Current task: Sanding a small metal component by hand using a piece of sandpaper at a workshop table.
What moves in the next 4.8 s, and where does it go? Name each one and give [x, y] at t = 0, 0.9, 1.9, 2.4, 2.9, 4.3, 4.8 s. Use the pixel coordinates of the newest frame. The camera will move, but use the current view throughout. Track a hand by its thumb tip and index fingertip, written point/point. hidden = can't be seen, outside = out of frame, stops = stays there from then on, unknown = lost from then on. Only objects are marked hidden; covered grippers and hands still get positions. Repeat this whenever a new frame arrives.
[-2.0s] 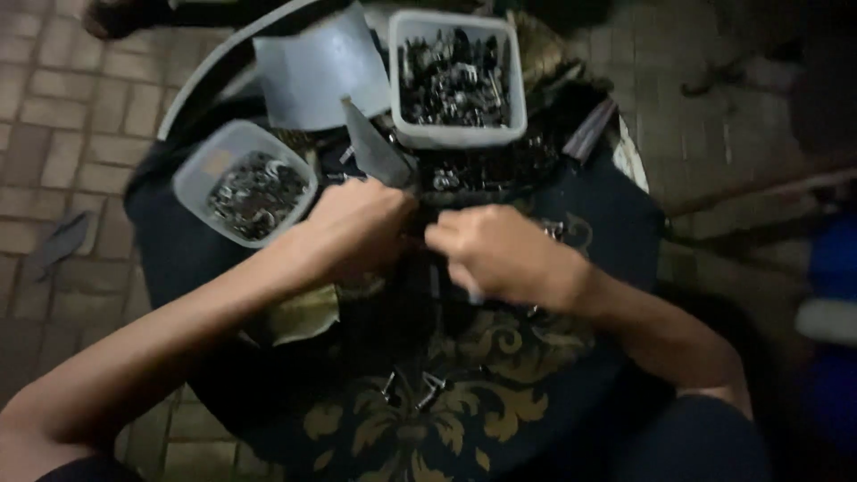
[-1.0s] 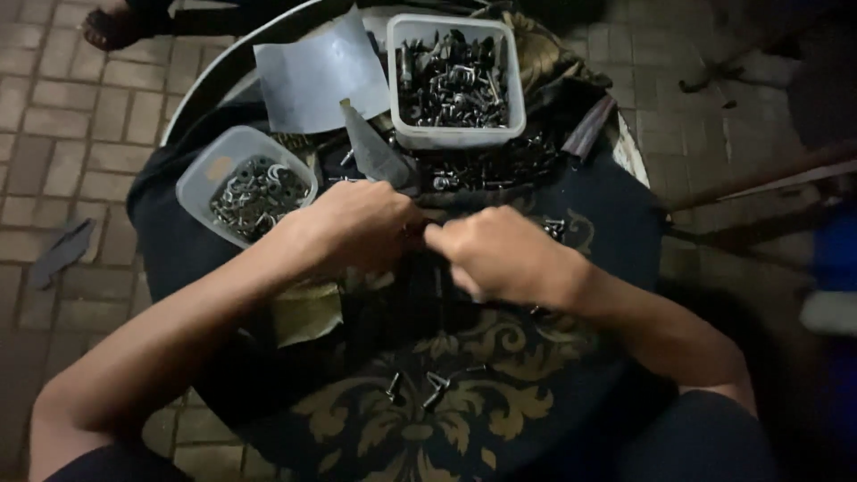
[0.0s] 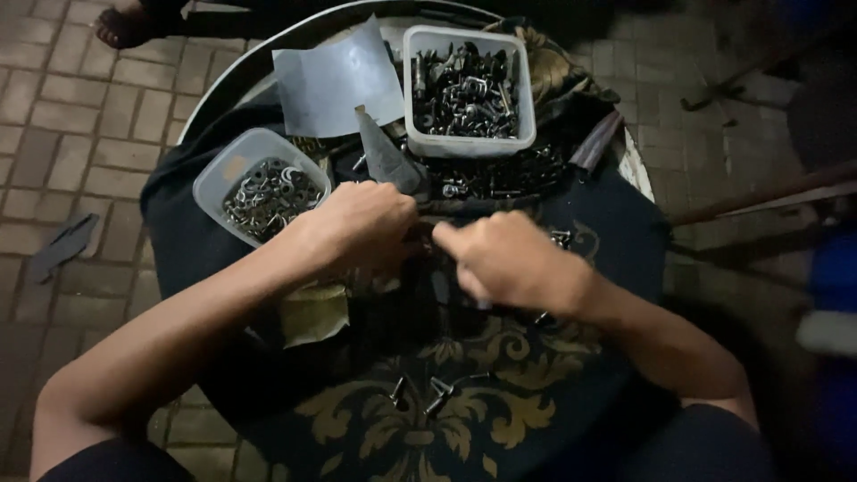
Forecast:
small dark piece of sandpaper: [474, 292] [440, 256] hidden hidden hidden hidden hidden
right hand: [465, 271]/[440, 234] [450, 301]/[422, 268] [451, 301]/[422, 254] [463, 277]/[433, 236] [462, 268]/[429, 217] [460, 279]/[430, 235] [456, 283]/[428, 243]

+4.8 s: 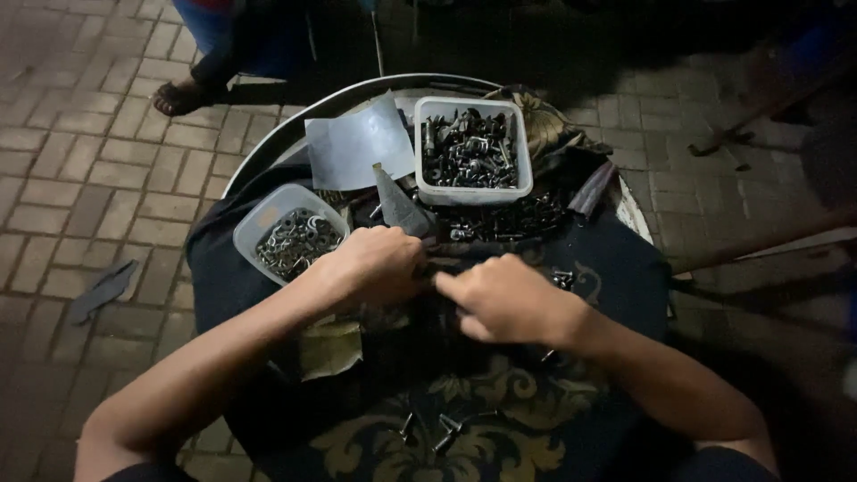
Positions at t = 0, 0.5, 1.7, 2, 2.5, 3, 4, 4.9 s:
right hand: [465, 319]/[438, 281] [465, 326]/[439, 285] [463, 334]/[437, 298] [463, 337]/[432, 297] [460, 336]/[434, 301] [455, 335]/[429, 301] [469, 319]/[442, 282] [468, 330]/[439, 296]

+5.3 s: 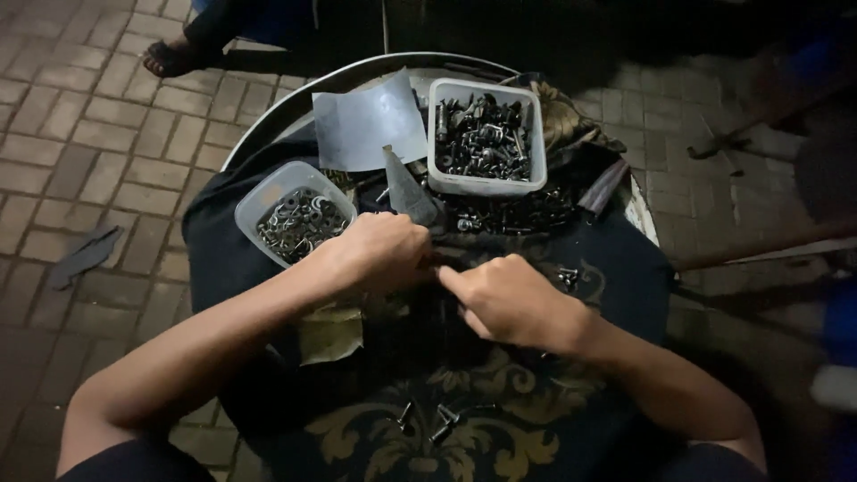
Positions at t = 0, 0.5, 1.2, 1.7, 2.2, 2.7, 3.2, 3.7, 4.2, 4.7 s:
left hand: [437, 274]/[408, 270] [436, 269]/[405, 269] [432, 272]/[402, 269] [435, 275]/[404, 273] [432, 275]/[408, 274] [431, 275]/[404, 269] [434, 274]/[408, 273] [437, 276]/[404, 272] [437, 274]/[407, 260] [449, 246]/[436, 248]
right hand: [472, 307]/[442, 271] [466, 313]/[444, 279] [472, 300]/[447, 266] [465, 318]/[437, 282] [461, 331]/[432, 294] [468, 311]/[442, 271] [473, 296]/[448, 259] [470, 314]/[445, 273] [465, 336]/[442, 300] [462, 340]/[461, 315]

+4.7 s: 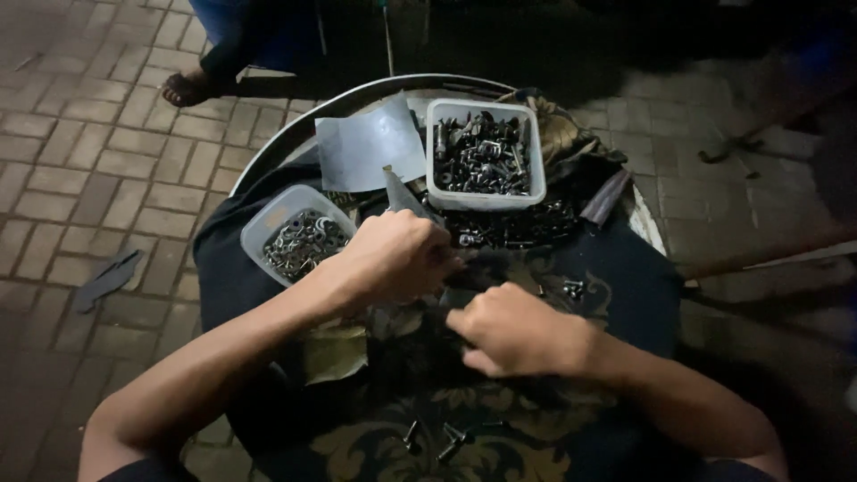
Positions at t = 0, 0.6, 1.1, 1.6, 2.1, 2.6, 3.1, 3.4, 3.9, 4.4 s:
small dark piece of sandpaper: [459, 300] [451, 316] [465, 294] [453, 304] [462, 288] [465, 285] [467, 289] [472, 282] [474, 279] [461, 296]
small metal component: [442, 254] [437, 226] [439, 239] [440, 251] [427, 275] [430, 276] [433, 265] [437, 268] [437, 260] hidden
left hand: [451, 261]/[439, 263] [446, 222]/[505, 196] [440, 280]/[430, 266] [458, 271]/[516, 206] [444, 286]/[439, 277] [437, 289]/[428, 283] [451, 280]/[438, 274] [451, 277]/[447, 273] [453, 272]/[457, 260] [440, 252]/[426, 246]
right hand: [468, 354]/[467, 329] [475, 343]/[453, 319] [476, 348]/[473, 325] [493, 344]/[481, 318] [470, 334]/[453, 311] [476, 337]/[459, 311] [477, 339]/[466, 318] [479, 329]/[473, 306] [482, 332]/[478, 311] [470, 351]/[465, 326]

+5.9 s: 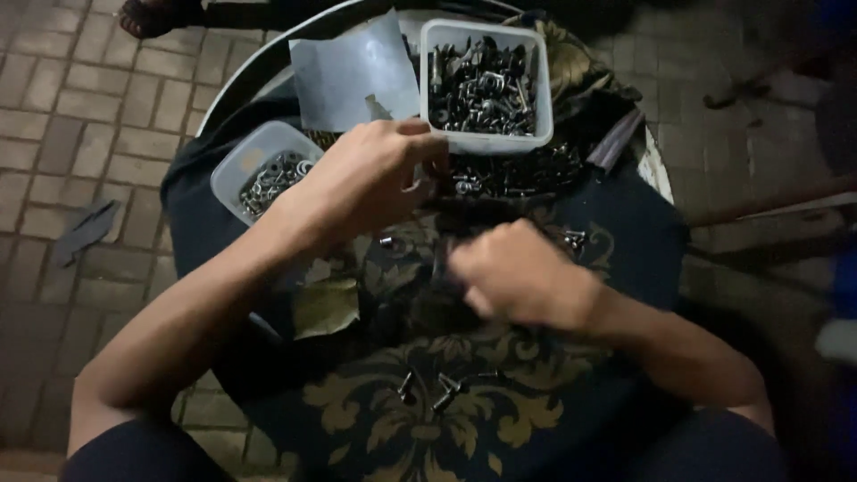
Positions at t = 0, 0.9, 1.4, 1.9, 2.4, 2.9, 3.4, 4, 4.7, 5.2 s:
grey cone-shaped bottle: [382, 114] [382, 114] [382, 114] [373, 110] [380, 112] [374, 112] [372, 116] [363, 106] [367, 120] [365, 117]
left hand: [431, 186]/[438, 171] [412, 190]/[420, 189] [408, 182]/[422, 191] [403, 189]/[412, 193] [396, 190]/[400, 190] [399, 182]/[407, 182] [397, 183]/[399, 186] [401, 171]/[410, 162] [381, 184]/[390, 167] [385, 172]/[394, 168]
right hand: [471, 298]/[475, 274] [463, 296]/[443, 269] [466, 292]/[446, 266] [462, 294]/[448, 269] [461, 291]/[446, 267] [460, 289]/[450, 265] [461, 294]/[445, 272] [460, 290]/[447, 266] [461, 299]/[438, 271] [470, 271]/[444, 241]

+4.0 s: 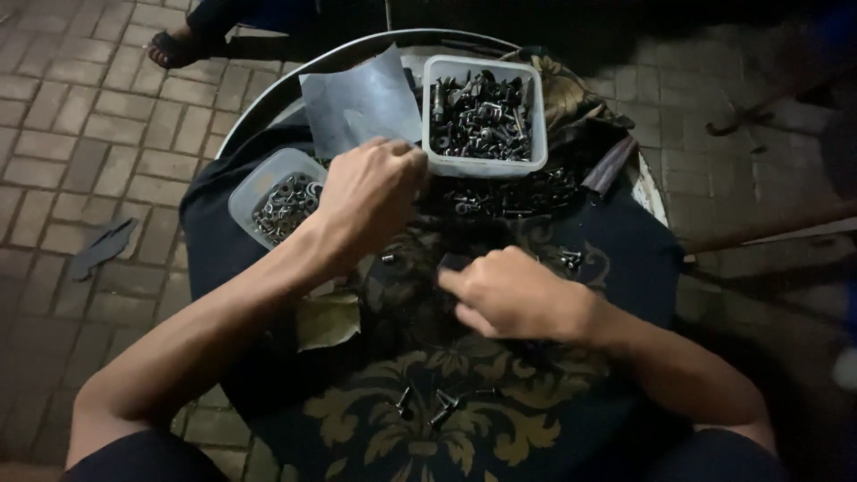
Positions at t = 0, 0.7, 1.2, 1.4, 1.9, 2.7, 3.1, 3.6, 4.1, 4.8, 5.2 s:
small dark piece of sandpaper: [454, 266] [455, 269] [452, 271] [455, 262] [455, 268] [462, 263] [460, 255] [455, 266] [456, 267] [467, 246] [457, 267]
grey cone-shaped bottle: [371, 133] [374, 146] [372, 143] [372, 142] [373, 147] [376, 155] stops
left hand: [406, 192]/[414, 184] [386, 204]/[395, 189] [390, 194]/[399, 190] [391, 186]/[401, 185] [396, 183]/[406, 181] [431, 242]/[430, 220] [420, 253]/[406, 229] [429, 254]/[395, 237] [429, 243]/[404, 236] [424, 240]/[401, 239] [430, 250]/[393, 241]
right hand: [460, 306]/[447, 283] [460, 315]/[439, 288] [470, 288]/[446, 259] [463, 294]/[441, 268] [460, 313]/[440, 284] [467, 308]/[450, 281] [473, 290]/[445, 262] [467, 310]/[437, 284] [467, 310]/[439, 281] [480, 286]/[451, 249] [470, 309]/[443, 281]

